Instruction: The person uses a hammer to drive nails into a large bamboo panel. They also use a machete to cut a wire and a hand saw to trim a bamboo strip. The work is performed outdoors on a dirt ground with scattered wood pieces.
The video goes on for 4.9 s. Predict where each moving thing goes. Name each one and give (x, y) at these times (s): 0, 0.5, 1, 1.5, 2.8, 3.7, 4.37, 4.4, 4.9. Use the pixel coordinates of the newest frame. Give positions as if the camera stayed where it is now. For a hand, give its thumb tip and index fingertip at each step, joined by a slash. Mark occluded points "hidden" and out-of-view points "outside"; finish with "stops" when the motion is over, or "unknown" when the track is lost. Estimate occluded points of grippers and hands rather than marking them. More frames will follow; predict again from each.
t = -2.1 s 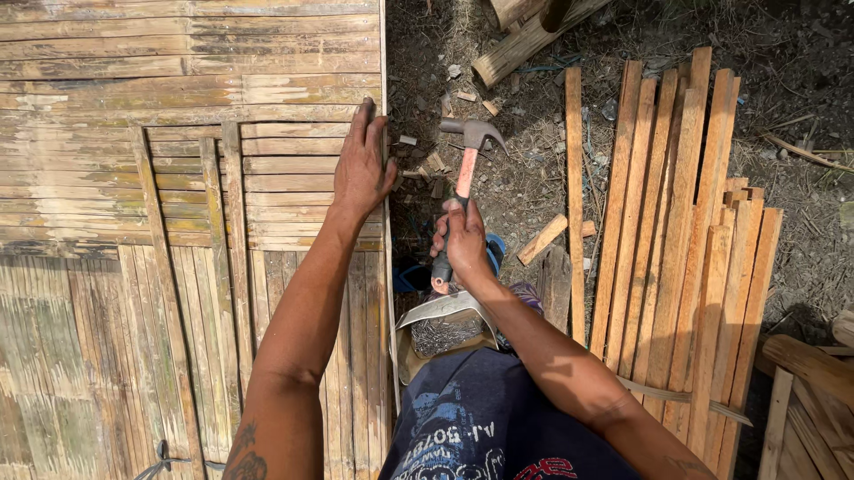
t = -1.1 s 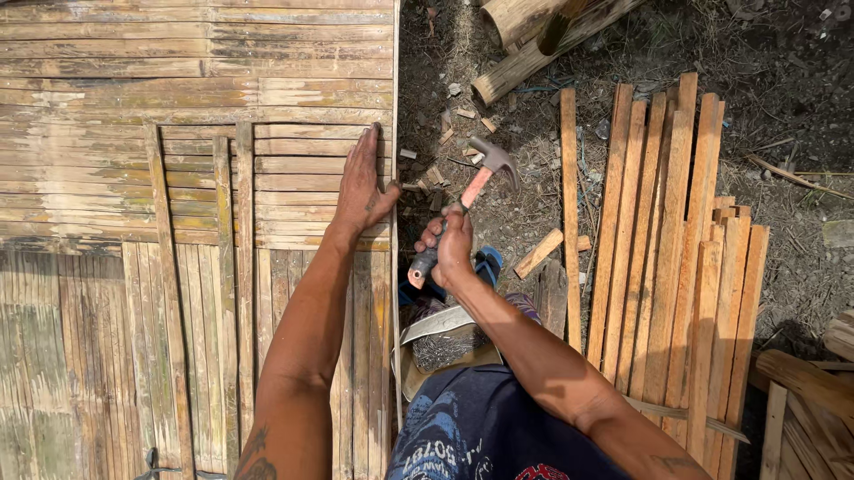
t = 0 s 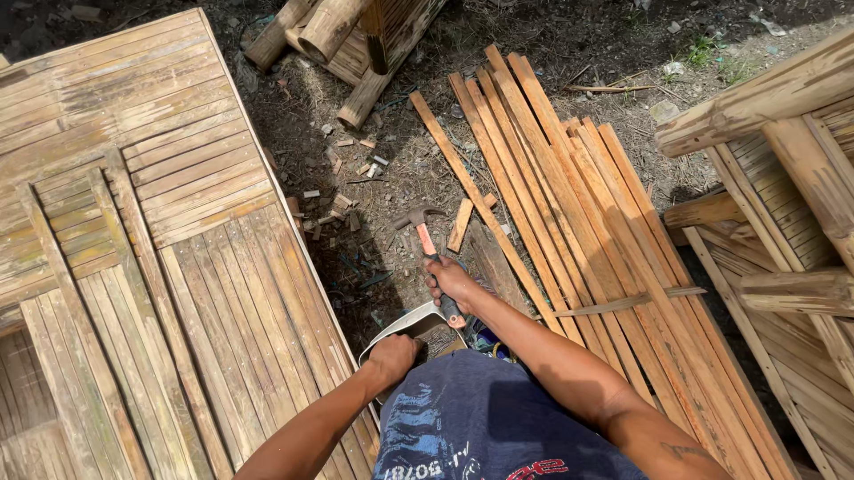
claw hammer with orange and black handle: (430, 249) (408, 276) (392, 264) (352, 253) (346, 256) (376, 242) (429, 268) (437, 274) (487, 373)
left hand: (411, 348)/(407, 354) (388, 346)/(396, 333) (302, 232)/(298, 228) (295, 240)/(297, 235) (345, 312)/(329, 318) (351, 311)/(334, 317) (418, 354)/(416, 355) (430, 368)/(427, 373) (468, 460)/(463, 452)
right hand: (423, 262)/(425, 267) (409, 293)/(412, 298) (394, 278)/(394, 289) (360, 267)/(357, 278) (357, 271)/(352, 281) (367, 251)/(360, 263) (430, 280)/(427, 289) (438, 285)/(436, 293) (486, 385)/(488, 389)

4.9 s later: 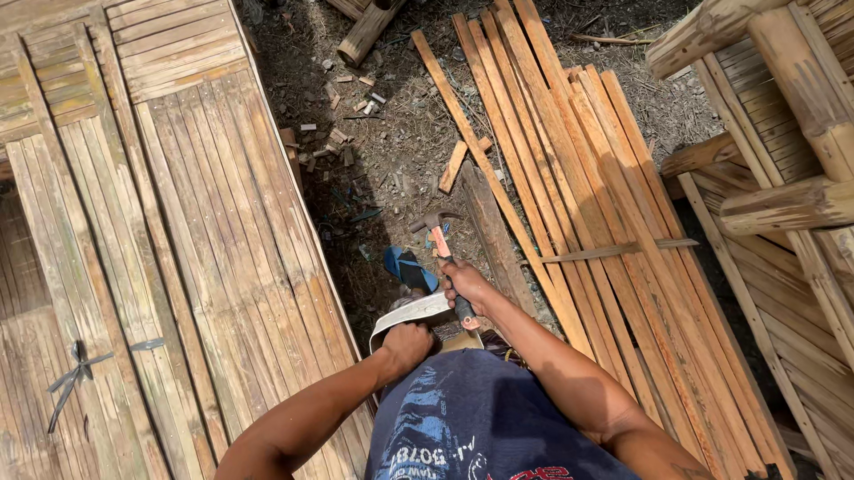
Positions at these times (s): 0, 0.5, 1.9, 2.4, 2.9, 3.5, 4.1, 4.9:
claw hammer with orange and black handle: (443, 252) (420, 271) (383, 237) (364, 252) (382, 239) (383, 238) (423, 286) (445, 352)
left hand: (422, 343)/(419, 339) (405, 350)/(409, 347) (324, 231)/(320, 224) (353, 308)/(344, 309) (352, 302)/(342, 305) (351, 303)/(341, 308) (439, 417)/(435, 413) (388, 394)/(387, 380)
right hand: (440, 262)/(443, 267) (420, 285)/(422, 291) (376, 253)/(369, 262) (374, 260)/(366, 270) (376, 253)/(366, 260) (368, 258)/(361, 267) (424, 294)/(419, 304) (447, 364)/(446, 373)

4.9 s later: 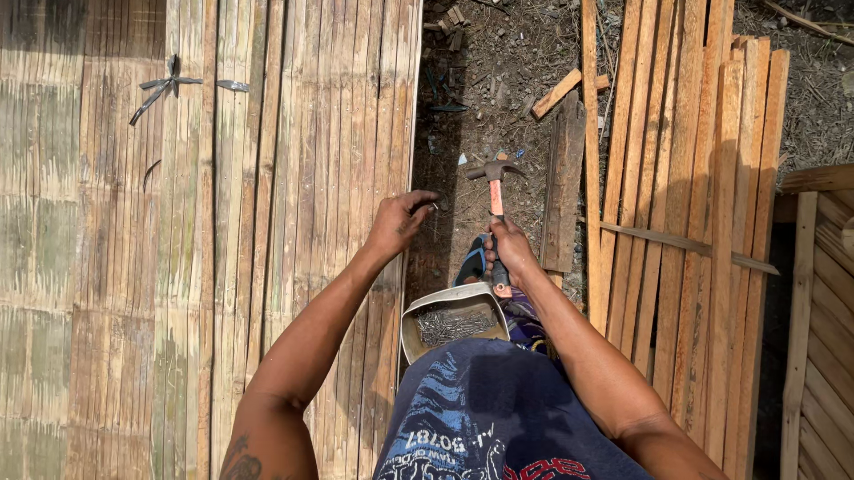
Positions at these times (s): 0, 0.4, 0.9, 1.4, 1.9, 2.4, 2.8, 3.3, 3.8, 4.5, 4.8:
claw hammer with orange and black handle: (496, 208) (479, 245) (479, 248) (476, 257) (461, 245) (473, 259) (438, 250) (463, 280) (493, 378) (490, 429) (477, 430)
left hand: (433, 208)/(436, 197) (403, 208)/(412, 208) (406, 207)/(412, 210) (428, 290)/(394, 291) (428, 287)/(400, 289) (421, 294)/(402, 291) (426, 293)/(403, 293) (436, 334)/(428, 324) (452, 451)/(450, 441) outside (400, 383)/(399, 373)
right hand: (494, 219)/(488, 229) (477, 265)/(468, 272) (464, 260)/(455, 266) (473, 270)/(463, 276) (456, 260)/(444, 266) (455, 255)/(444, 261) (457, 261)/(447, 265) (463, 292)/(454, 300) (493, 388)/(487, 395) (488, 440)/(484, 448) (475, 442)/(469, 448)

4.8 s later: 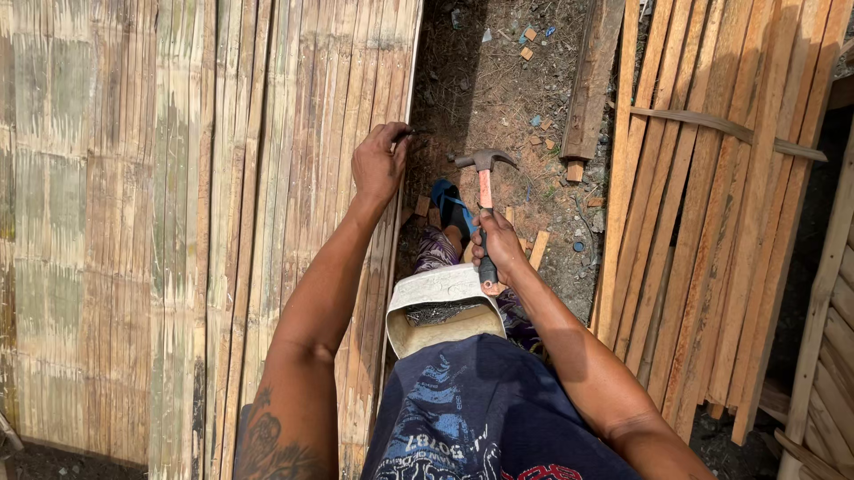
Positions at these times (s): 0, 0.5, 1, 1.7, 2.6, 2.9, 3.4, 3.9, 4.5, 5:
claw hammer with orange and black handle: (486, 200) (467, 177) (491, 173) (504, 180) (481, 263) (460, 313) (462, 358) (457, 350) (442, 319) (461, 325)
left hand: (408, 141)/(407, 134) (400, 134)/(405, 131) (409, 163)/(395, 115) (402, 175)/(390, 125) (416, 292)/(414, 291) (424, 392)/(422, 388) (427, 441)/(428, 429) (394, 303)/(398, 294) (400, 279)/(397, 272) (405, 324)/(414, 308)
right hand: (483, 211)/(476, 222) (454, 193)/(447, 200) (472, 187)/(460, 190) (471, 185)/(460, 186) (477, 274)/(469, 281) (458, 324)/(452, 332) (459, 370)/(454, 377) (452, 363)/(447, 369) (435, 336)/(429, 338) (450, 339)/(440, 342)

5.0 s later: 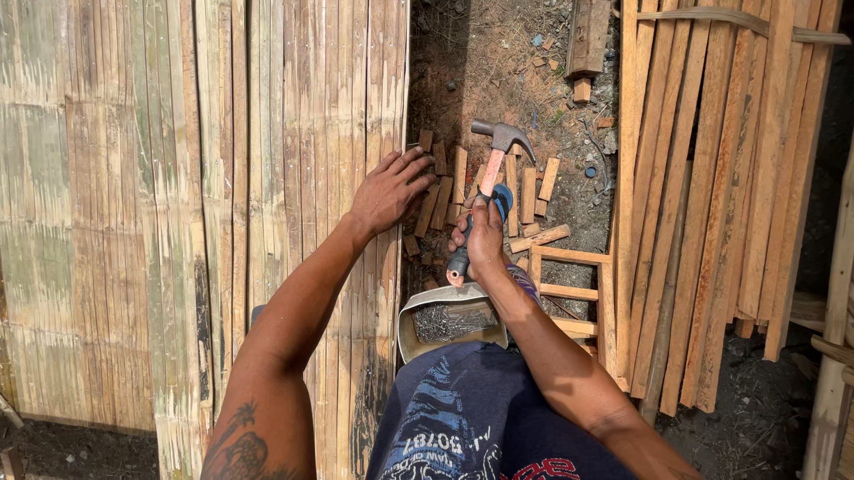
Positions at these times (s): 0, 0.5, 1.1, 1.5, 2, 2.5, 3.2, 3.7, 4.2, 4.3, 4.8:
claw hammer with orange and black handle: (488, 181) (484, 197) (547, 192) (541, 198) (456, 206) (475, 292) (489, 381) (463, 354) (476, 330) (444, 327) (503, 348)
left hand: (426, 186)/(434, 174) (420, 246)/(402, 242) (418, 242)/(396, 242) (419, 243)/(399, 241) (423, 245)/(403, 241) (451, 385)/(451, 379) (429, 402)/(430, 388) (397, 289)/(400, 285) (392, 279)/(400, 273) (396, 279)/(400, 274) (417, 367)/(388, 365)
right hand: (477, 199)/(465, 205) (466, 210)/(456, 215) (508, 199)/(494, 200) (506, 192)/(493, 197) (454, 218)/(446, 227) (474, 302)/(470, 313) (487, 392)/(482, 401) (462, 371)/(454, 377) (458, 342)/(449, 348) (451, 342)/(443, 350) (488, 363)/(475, 363)

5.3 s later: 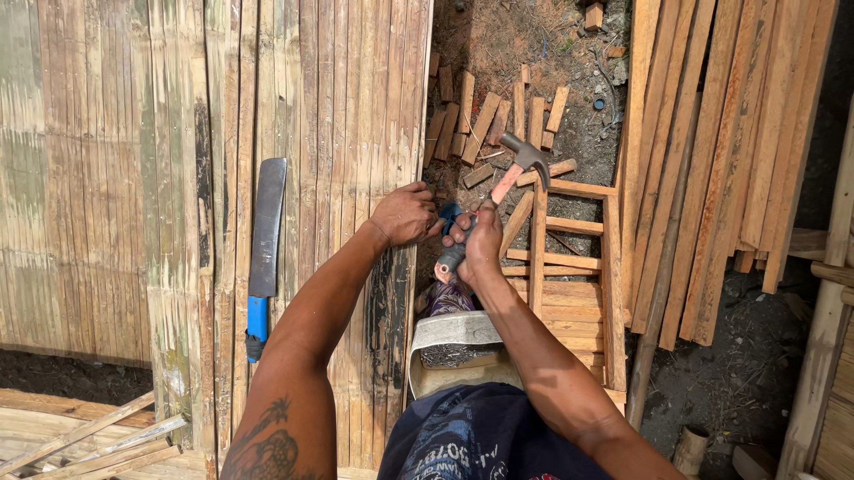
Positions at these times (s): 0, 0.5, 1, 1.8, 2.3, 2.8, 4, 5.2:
claw hammer with orange and black handle: (500, 192) (494, 165) (462, 177) (516, 279) (517, 301) (500, 307) (500, 312) (515, 351)
left hand: (441, 227)/(415, 226) (440, 225)/(416, 224) (440, 225)/(416, 225) (461, 360)/(455, 355) (489, 423)/(484, 414) (409, 254)/(416, 250) (431, 264)/(431, 245) (455, 415)/(468, 407)
right hand: (481, 195)/(467, 204) (488, 183)/(471, 192) (476, 189)/(465, 198) (515, 286)/(507, 299) (517, 312)/(511, 325) (501, 320)/(491, 331) (492, 332)/(481, 336) (510, 366)/(503, 370)

